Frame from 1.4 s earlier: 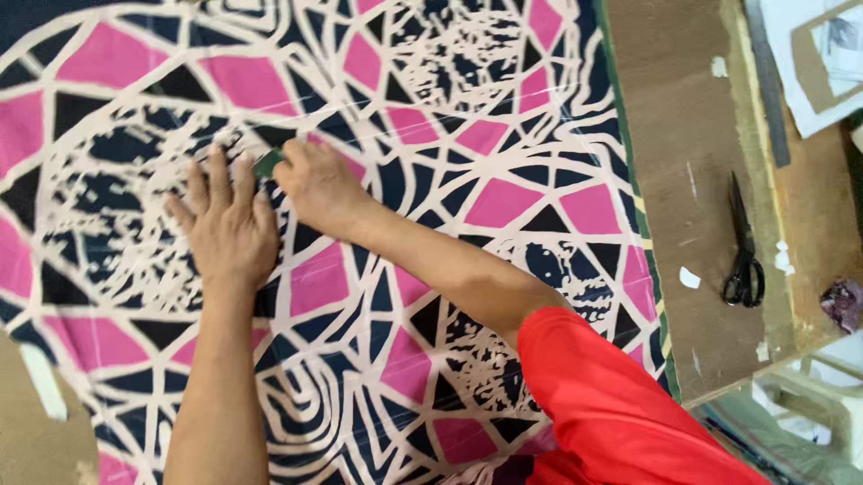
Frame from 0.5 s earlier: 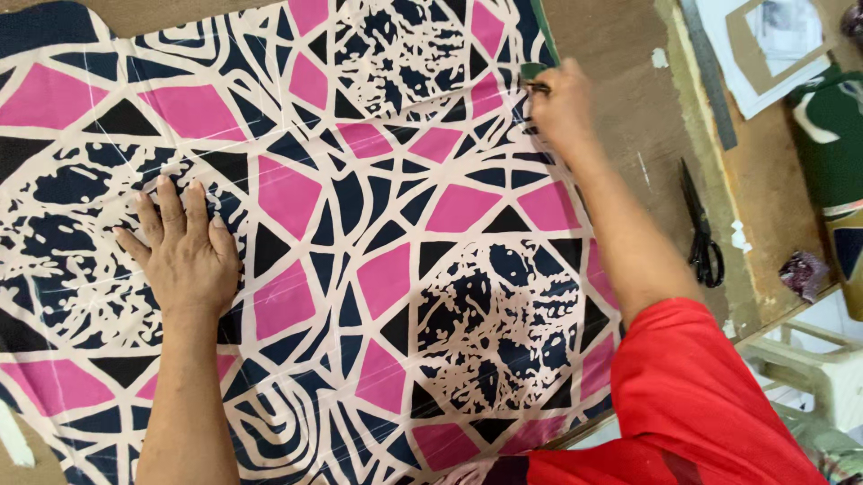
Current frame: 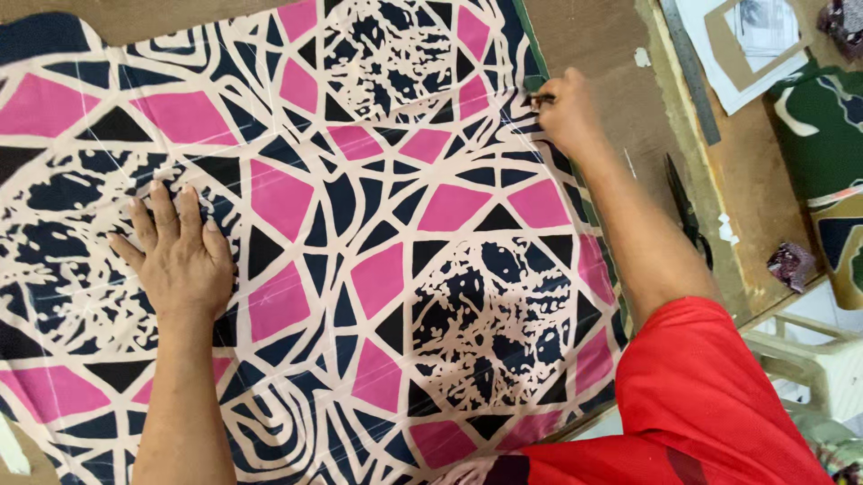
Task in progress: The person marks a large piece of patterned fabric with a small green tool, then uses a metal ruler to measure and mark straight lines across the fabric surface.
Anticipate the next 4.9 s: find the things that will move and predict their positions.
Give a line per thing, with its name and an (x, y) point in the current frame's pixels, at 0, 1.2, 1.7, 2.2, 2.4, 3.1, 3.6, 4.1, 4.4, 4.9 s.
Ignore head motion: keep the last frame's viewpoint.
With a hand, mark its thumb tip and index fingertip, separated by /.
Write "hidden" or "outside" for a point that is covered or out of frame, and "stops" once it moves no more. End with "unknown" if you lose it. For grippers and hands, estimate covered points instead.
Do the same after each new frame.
small green marking tool: (535, 90) (396, 121) (294, 154) (535, 75) (458, 157) (158, 163) (137, 169) (186, 268) (191, 284) (37, 310)
left hand: (210, 226)/(188, 190) (193, 222)/(155, 179) (212, 226)/(176, 187) (178, 221)/(125, 185) (153, 254)/(96, 220) (212, 262)/(110, 235) (209, 260)/(109, 237) (97, 344)/(3, 334) (11, 410)/outside (27, 360)/outside
right hand: (541, 101)/(539, 93) (405, 136)/(396, 127) (313, 177)/(310, 174) (538, 81)/(541, 76) (468, 170)/(456, 162) (180, 175)/(179, 172) (171, 176)/(156, 172) (207, 269)/(195, 267) (216, 299)/(206, 294) (51, 330)/(49, 323)

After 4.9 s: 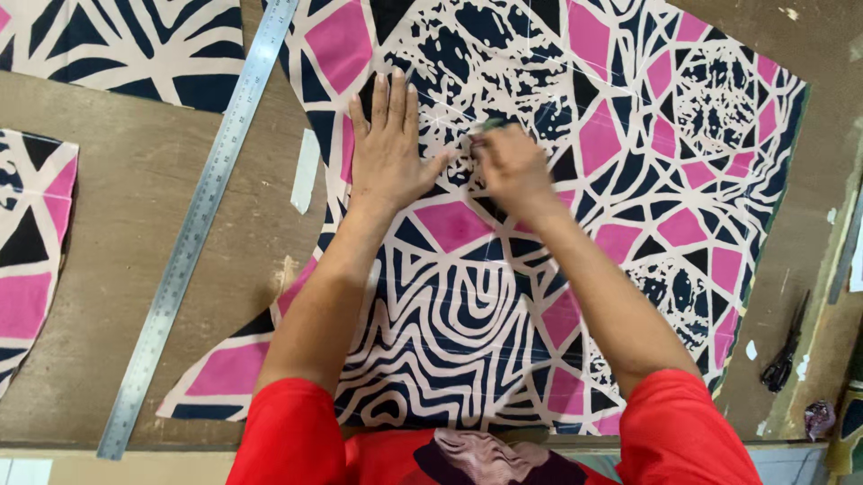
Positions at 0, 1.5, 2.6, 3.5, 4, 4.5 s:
small green marking tool: (488, 131) (435, 111) (518, 127) (543, 116) (596, 85) (549, 361)
left hand: (447, 156)/(406, 88) (446, 153)/(389, 78) (434, 129)/(405, 59) (437, 129)/(406, 58) (419, 135)/(389, 62) (309, 220)/(299, 215)
right hand: (481, 150)/(480, 143) (442, 121)/(431, 122) (523, 136)/(522, 139) (548, 134)/(543, 133) (591, 95)/(586, 90) (543, 365)/(545, 360)

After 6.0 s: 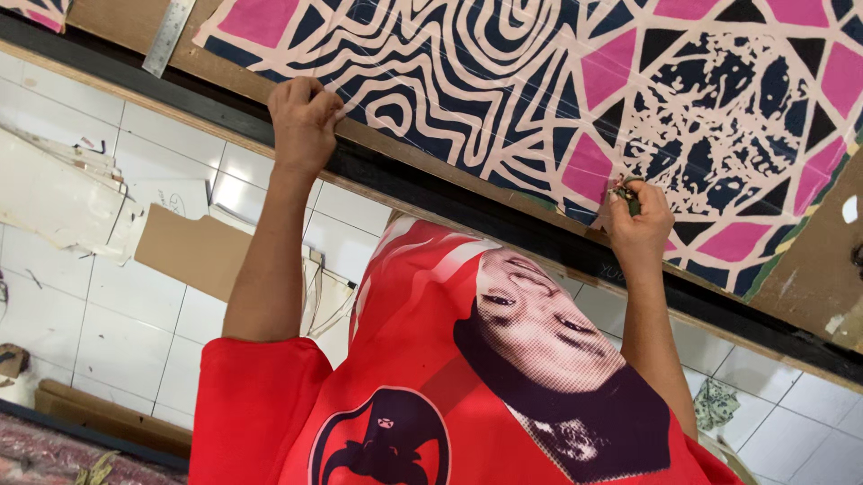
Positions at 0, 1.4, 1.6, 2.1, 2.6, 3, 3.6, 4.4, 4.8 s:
small green marking tool: (626, 194) (711, 208) (830, 281) outside stops
long metal ruler: (171, 30) (171, 30) (171, 30) (171, 30) outside outside outside (419, 33) (650, 176)
white tailor's chalk: (850, 209) (850, 209) (850, 209) (786, 212) (808, 225) (697, 291) (670, 266) (751, 253) outside
left hand: (344, 112)/(340, 108) (370, 132)/(354, 96) (357, 147)/(339, 111) (327, 109)/(314, 97) outside outside outside (351, 143)/(323, 185) (455, 196)/(435, 201)
right hand: (615, 197)/(622, 188) (677, 213)/(694, 207) (790, 278)/(806, 271) (833, 220)/(843, 217) (830, 236)/(842, 229) (718, 282)/(727, 279) (708, 260)/(709, 251) outside/(847, 219) outside

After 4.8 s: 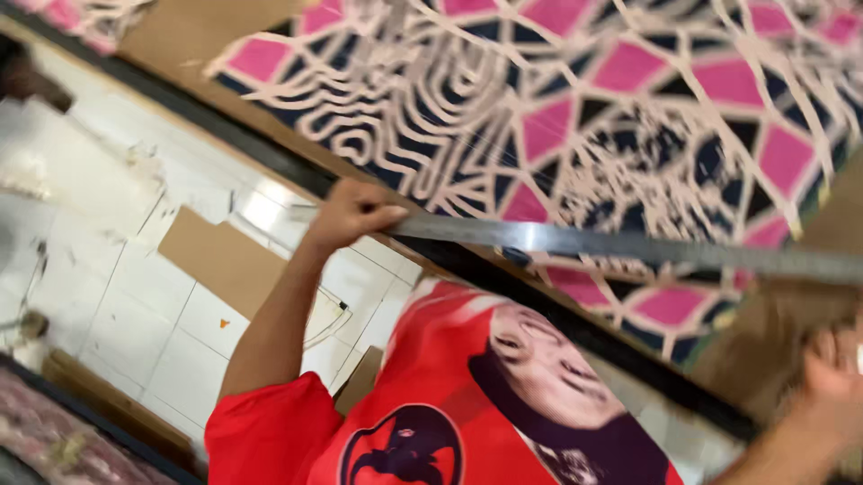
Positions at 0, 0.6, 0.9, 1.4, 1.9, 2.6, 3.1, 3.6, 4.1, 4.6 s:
long metal ruler: (620, 247) (549, 251) (557, 253) (493, 226) (524, 207) (515, 222) (518, 220) (521, 168) (541, 151) (533, 151)
left hand: (396, 215)/(383, 219) (408, 213)/(373, 223) (406, 215)/(370, 226) (382, 176)/(355, 170) (397, 125)/(373, 94) (417, 157)/(398, 132) (417, 157)/(399, 130) (420, 159)/(404, 134) stops

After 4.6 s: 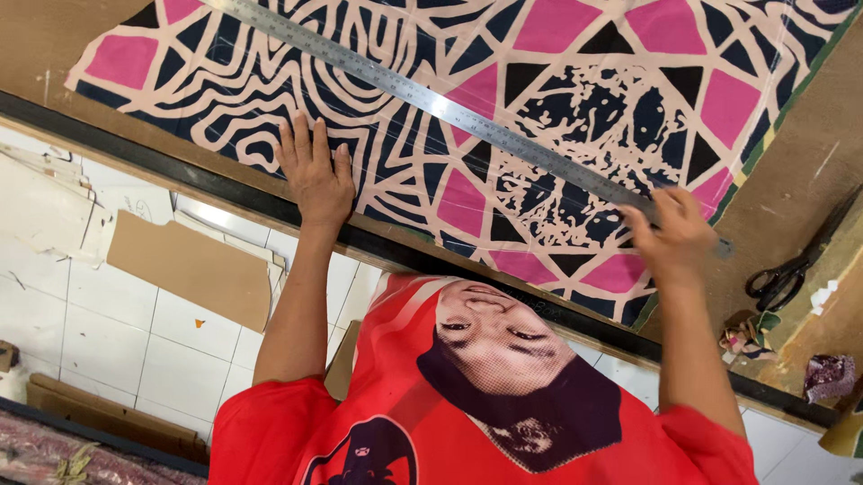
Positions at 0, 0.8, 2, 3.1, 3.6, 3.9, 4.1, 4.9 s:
long metal ruler: (458, 117) (417, 94) (437, 110) (410, 101) (421, 103) (420, 103) (426, 116) (441, 117)
left hand: (342, 148)/(320, 122) (354, 92)/(318, 62) (349, 96)/(312, 68) (354, 90)/(318, 64) (354, 87)/(318, 61) (342, 91)/(310, 65) (322, 108)/(297, 75) (325, 101)/(294, 73)
right hand: (620, 208)/(650, 195) (691, 227)/(722, 222) (684, 231)/(717, 224) (673, 235)/(704, 234) (676, 238)/(706, 231) (674, 228)/(703, 221) (674, 217)/(710, 212) (673, 217)/(713, 212)

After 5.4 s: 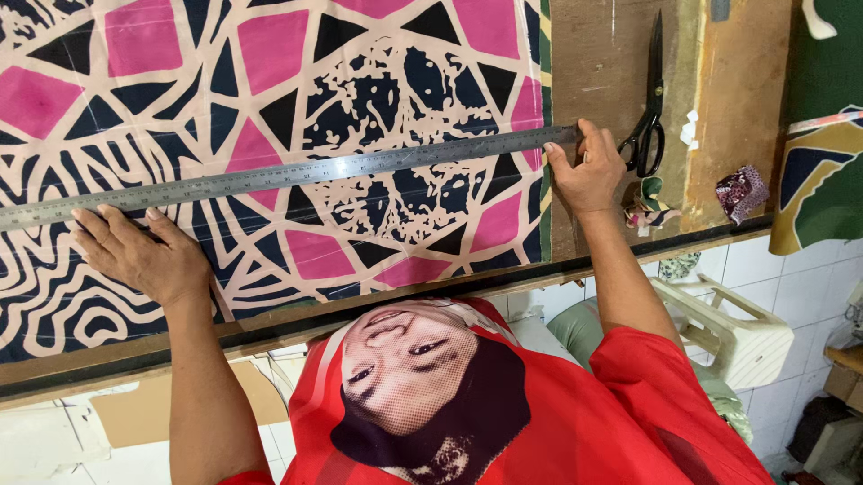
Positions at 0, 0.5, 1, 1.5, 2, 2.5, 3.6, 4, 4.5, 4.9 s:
long metal ruler: (256, 179) (259, 179) (261, 177) (260, 169) (232, 171) (230, 172) (252, 199) (253, 203) (246, 198) (256, 196)
left hand: (150, 217)/(104, 208) (152, 212)/(106, 208) (157, 208)/(112, 202) (156, 203)/(113, 196) (158, 202)/(108, 194) (146, 204)/(93, 196) (158, 236)/(118, 227) (158, 242)/(117, 233) (174, 229)/(127, 222) (177, 229)/(133, 222)
right hand: (549, 146)/(579, 122) (553, 144)/(578, 121) (553, 146)/(577, 124) (552, 140)/(575, 118) (555, 150)/(571, 135) (556, 156)/(576, 140) (568, 159)/(585, 137) (568, 159)/(583, 139) (591, 174)/(597, 154) (601, 173)/(608, 150)

